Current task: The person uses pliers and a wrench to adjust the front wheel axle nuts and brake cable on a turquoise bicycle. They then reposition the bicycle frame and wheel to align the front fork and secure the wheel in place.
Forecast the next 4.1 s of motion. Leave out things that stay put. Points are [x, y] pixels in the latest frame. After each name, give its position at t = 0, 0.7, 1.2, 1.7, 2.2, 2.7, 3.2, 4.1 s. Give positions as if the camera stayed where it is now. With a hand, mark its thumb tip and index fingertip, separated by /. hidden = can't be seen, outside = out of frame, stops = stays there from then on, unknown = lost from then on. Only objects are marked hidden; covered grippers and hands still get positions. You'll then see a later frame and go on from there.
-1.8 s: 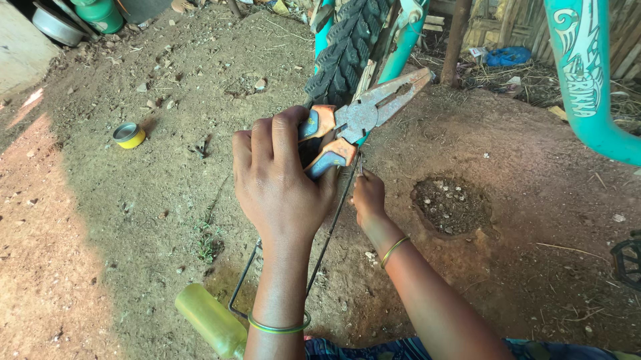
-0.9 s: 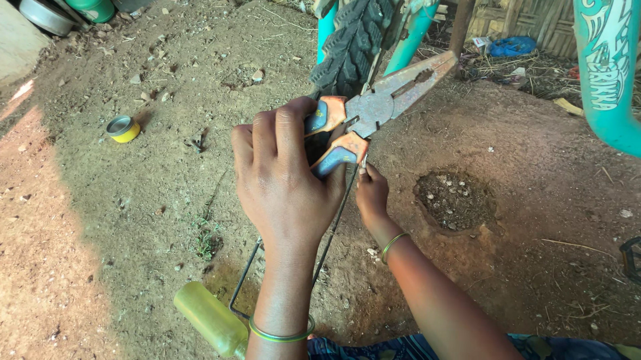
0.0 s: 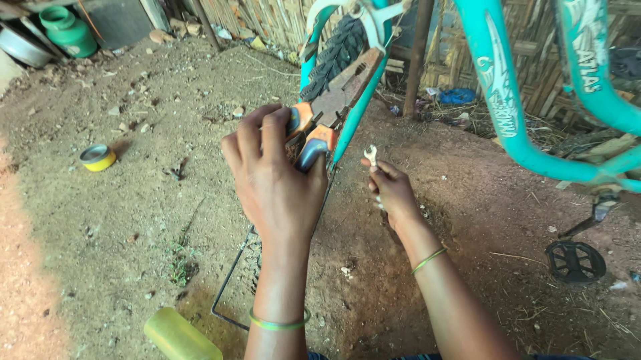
pliers with orange and blue handles: [322, 115] [287, 134] [322, 155] [289, 144] [377, 122] [407, 158] [357, 203] [347, 198]
small silver wrench: [375, 175] [399, 141] [339, 134] [308, 121] [325, 127] [264, 115] [279, 127] [287, 124]
left hand: [311, 151]/[285, 114] [324, 145]/[321, 136] [342, 156]/[346, 133] [310, 141]/[326, 141] [379, 158]/[353, 142] [302, 139]/[277, 114] [312, 137]/[287, 134] [321, 137]/[296, 132]
right hand: [371, 170]/[363, 163] [399, 145]/[386, 127] [373, 160]/[368, 153] [338, 227]/[337, 148] [366, 172]/[357, 134] [397, 173]/[392, 148] [357, 222]/[349, 200] [338, 215]/[338, 194]

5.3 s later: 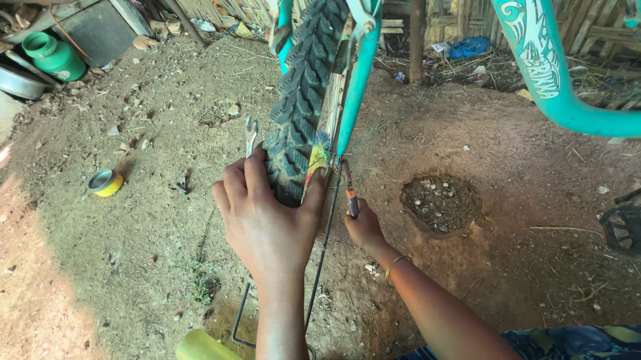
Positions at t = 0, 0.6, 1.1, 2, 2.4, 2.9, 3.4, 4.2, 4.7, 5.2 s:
pliers with orange and blue handles: [351, 194] [349, 200] [384, 200] [347, 205] [344, 203] [344, 202] [342, 197] stops
left hand: [317, 174]/[257, 147] [309, 175]/[258, 153] [304, 176]/[253, 156] [302, 175]/[252, 154] [304, 173]/[254, 151] [305, 174]/[254, 151] stops
right hand: [348, 216]/[351, 208] [342, 213]/[346, 215] [374, 211]/[376, 208] [343, 230]/[340, 203] [333, 236]/[337, 194] [333, 230]/[340, 193] [330, 231]/[340, 190] [327, 224]/[344, 205] [329, 220]/[335, 219] [335, 221]/[342, 210]

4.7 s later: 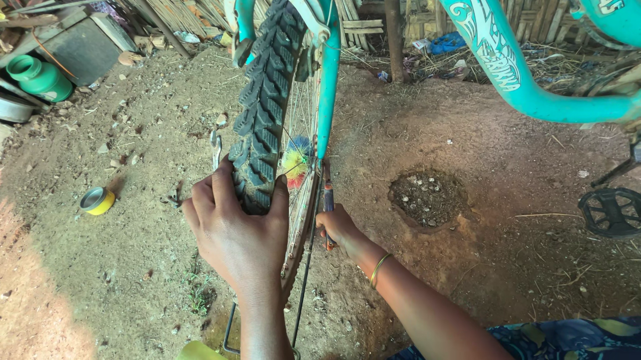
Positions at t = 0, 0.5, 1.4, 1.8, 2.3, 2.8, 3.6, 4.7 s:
pliers with orange and blue handles: [327, 198] [331, 195] [343, 201] [331, 213] [351, 195] [368, 203] [346, 209] [325, 199]
small silver wrench: [216, 158] [217, 157] [215, 159] [207, 157] [204, 151] [207, 151] stops
left hand: [278, 185]/[225, 162] [278, 184]/[225, 164] [275, 181]/[223, 161] [268, 182]/[219, 163] [262, 182]/[214, 161] [265, 181]/[216, 162] [268, 184]/[219, 164] [269, 189]/[219, 165]
right hand: [317, 221]/[324, 220] [325, 222]/[332, 210] [337, 209]/[334, 211] [329, 239]/[332, 241] [345, 204]/[343, 192] [357, 217]/[355, 215] [344, 239]/[335, 205] [316, 229]/[316, 203]

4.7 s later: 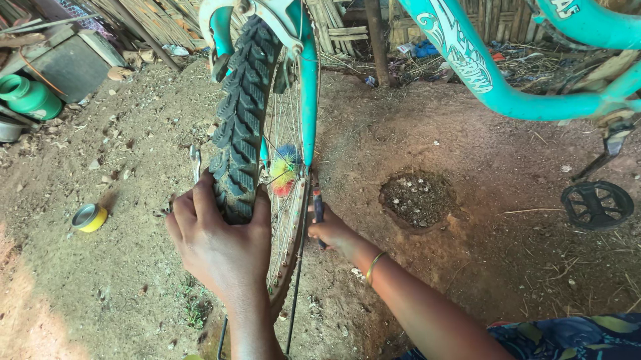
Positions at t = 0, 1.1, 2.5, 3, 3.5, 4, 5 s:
pliers with orange and blue handles: [317, 205] [320, 208] [327, 202] [320, 206] [343, 167] [351, 250] [317, 214]
right hand: [310, 235]/[309, 209] [311, 214]/[317, 219] [322, 225]/[326, 214] [313, 226]/[322, 226] [330, 194]/[342, 183] [342, 250]/[340, 241] [307, 248]/[314, 209]

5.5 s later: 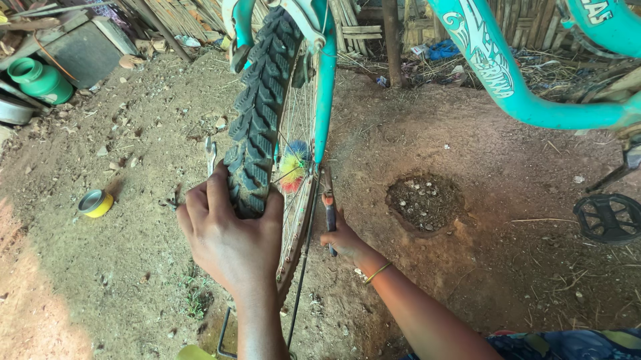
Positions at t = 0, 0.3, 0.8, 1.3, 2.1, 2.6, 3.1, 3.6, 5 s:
pliers with orange and blue handles: [330, 207] [328, 201] [326, 200] [323, 200] [335, 199] [349, 200] [323, 212] [325, 205] [327, 202]
right hand: [322, 243]/[328, 196] [322, 242]/[329, 194] [319, 235]/[324, 202] [311, 217]/[328, 209] [321, 197]/[330, 205] [341, 223]/[336, 213] [315, 240]/[314, 205] [316, 233]/[317, 198] [315, 204]/[320, 209]

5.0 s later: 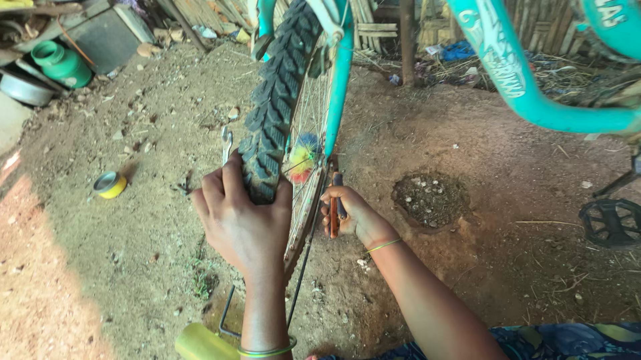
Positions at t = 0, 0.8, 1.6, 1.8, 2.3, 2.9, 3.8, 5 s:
pliers with orange and blue handles: [335, 195] [405, 196] [334, 204] [336, 203] [335, 196] [334, 192] [354, 202] [353, 199]
left hand: [280, 180]/[235, 155] [267, 182]/[228, 155] [273, 179]/[231, 152] [275, 179]/[232, 152] [277, 179]/[236, 152] [286, 172]/[238, 146] [275, 179]/[234, 152] [268, 173]/[228, 151]
right hand: [324, 196]/[329, 201] [400, 217]/[392, 205] [323, 235]/[329, 198] [326, 232]/[330, 195] [325, 225]/[330, 189] [326, 211]/[335, 206] [345, 190]/[350, 188] [349, 218]/[342, 204]

